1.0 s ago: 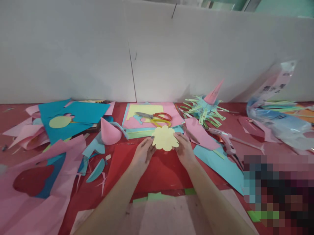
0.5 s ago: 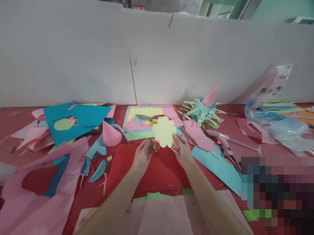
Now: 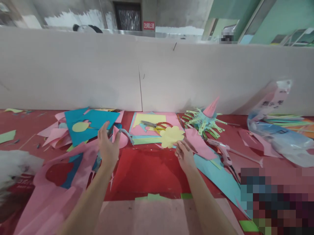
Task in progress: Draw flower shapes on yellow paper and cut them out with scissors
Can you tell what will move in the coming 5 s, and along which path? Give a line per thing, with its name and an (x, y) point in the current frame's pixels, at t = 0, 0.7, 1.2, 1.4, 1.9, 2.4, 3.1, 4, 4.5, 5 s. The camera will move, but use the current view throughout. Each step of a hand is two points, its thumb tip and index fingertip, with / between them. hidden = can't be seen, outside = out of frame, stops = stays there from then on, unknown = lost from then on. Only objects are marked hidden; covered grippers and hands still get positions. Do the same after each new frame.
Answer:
yellow paper flower cutout: (172, 136) (170, 153) (165, 168) (166, 169) (166, 169) (165, 169) (164, 170) (165, 170) (165, 171) (164, 168)
pink paper cone: (120, 138) (153, 155) (159, 155) (164, 159) (165, 161) stops
left hand: (120, 131)/(112, 122) (153, 152)/(154, 145) (159, 154)/(158, 144) (166, 159)/(166, 149) (150, 151)/(154, 149) (153, 162)/(156, 158) (154, 163)/(157, 160) (153, 163)/(157, 158) (154, 164)/(157, 157) (152, 161)/(155, 157)
right hand: (179, 143)/(179, 142) (178, 149)/(177, 150) (173, 158)/(170, 157) (177, 155)/(173, 155) (181, 151)/(179, 153) (174, 156)/(178, 163) (173, 158)/(175, 162) (174, 158)/(176, 163) (172, 158)/(174, 163) (179, 153)/(174, 151)

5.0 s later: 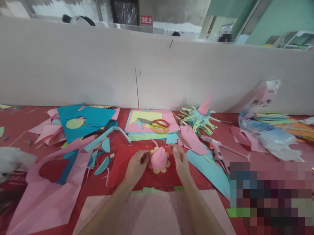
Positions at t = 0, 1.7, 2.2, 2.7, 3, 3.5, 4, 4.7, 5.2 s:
yellow paper flower cutout: (159, 164) (159, 164) (159, 160) (162, 157) (158, 154) (157, 132) (166, 117) stops
pink paper cone: (159, 159) (111, 133) stops
left hand: (148, 157)/(151, 153) (119, 138)/(103, 130) (149, 146)/(144, 133) (162, 162)/(163, 150) (155, 155)/(157, 157) (148, 145)/(154, 147) (150, 146)/(155, 150) stops
right hand: (173, 149)/(169, 147) (158, 160)/(159, 145) (166, 153)/(167, 146) (165, 153)/(165, 146) (163, 154)/(163, 155) (162, 129)/(163, 134) (153, 131)/(149, 129) (150, 128)/(148, 130) (153, 120)/(150, 121)

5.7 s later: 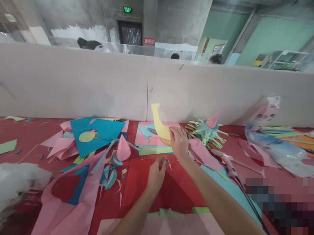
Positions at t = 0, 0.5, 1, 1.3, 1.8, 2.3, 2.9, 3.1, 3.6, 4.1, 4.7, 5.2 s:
small yellow sheet with scalloped notch: (160, 127) (159, 152) (162, 152) (162, 150) (161, 147) (167, 143) (164, 144) (169, 146) (169, 148) (165, 146) (164, 148) (160, 148)
left hand: (167, 161)/(168, 157) (165, 160)/(161, 163) (165, 160)/(158, 163) (159, 155)/(155, 157) (160, 154)/(158, 153) (160, 153)/(158, 147) (164, 157)/(164, 157) (164, 157)/(163, 156) (165, 158)/(161, 150) (160, 155)/(152, 146) (160, 154)/(158, 155) (148, 150)/(149, 147)
right hand: (171, 133)/(168, 131) (174, 168)/(168, 164) (183, 158)/(182, 156) (185, 156)/(184, 155) (184, 155)/(182, 153) (185, 154)/(183, 155) (186, 155)/(181, 154) (185, 155)/(181, 154) (179, 157)/(178, 155) (179, 157)/(178, 157) (179, 157)/(176, 153) (178, 158)/(174, 155)

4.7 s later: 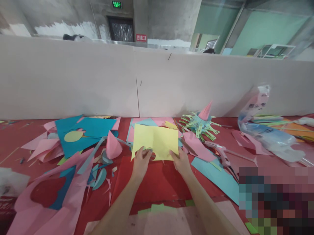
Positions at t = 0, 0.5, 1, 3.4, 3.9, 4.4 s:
small yellow sheet with scalloped notch: (156, 142) (152, 143) (151, 145) (153, 124) (158, 120) (155, 122)
left hand: (152, 149)/(149, 150) (138, 145)/(140, 143) (139, 146)/(137, 140) (159, 158)/(159, 147) stops
right hand: (171, 150)/(169, 147) (171, 152)/(167, 149) (173, 157)/(166, 150) (163, 128)/(164, 127) (171, 120)/(171, 121) (159, 145)/(160, 142)

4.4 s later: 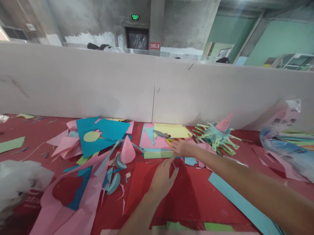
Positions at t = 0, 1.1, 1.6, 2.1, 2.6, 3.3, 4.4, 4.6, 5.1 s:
stack of pink and blue paper sheets: (164, 140) (163, 140) (164, 140) (164, 139) (164, 135) (160, 131) (165, 144) stops
left hand: (176, 169)/(175, 158) (175, 169)/(175, 158) (175, 168)/(175, 158) (175, 169)/(175, 158) (175, 168)/(175, 159) (175, 168)/(175, 158) (169, 165)/(170, 158) (166, 164)/(166, 155) (167, 166)/(166, 156)
right hand: (173, 154)/(173, 151) (171, 151)/(171, 147) (172, 152)/(171, 148) (174, 150)/(170, 145) (175, 143)/(173, 143) (178, 139)/(174, 136) (174, 154)/(173, 154) stops

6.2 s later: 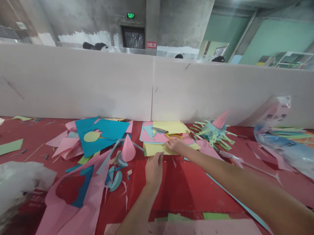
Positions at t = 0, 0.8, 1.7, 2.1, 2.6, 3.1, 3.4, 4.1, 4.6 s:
large yellow paper sheet: (159, 149) (166, 164) (184, 182) (184, 162) (177, 161) (182, 164) (180, 165) (188, 175) (196, 194)
stack of pink and blue paper sheets: (163, 136) (181, 139) stops
left hand: (162, 156)/(165, 154) (160, 189)/(165, 183) unknown
right hand: (171, 144)/(169, 144) (184, 151)/(182, 148) (208, 182)/(203, 177) (210, 168)/(205, 164) (193, 162)/(192, 155) (191, 169)/(187, 162) (194, 168)/(188, 163) (207, 162)/(197, 155) (203, 163)/(200, 151)

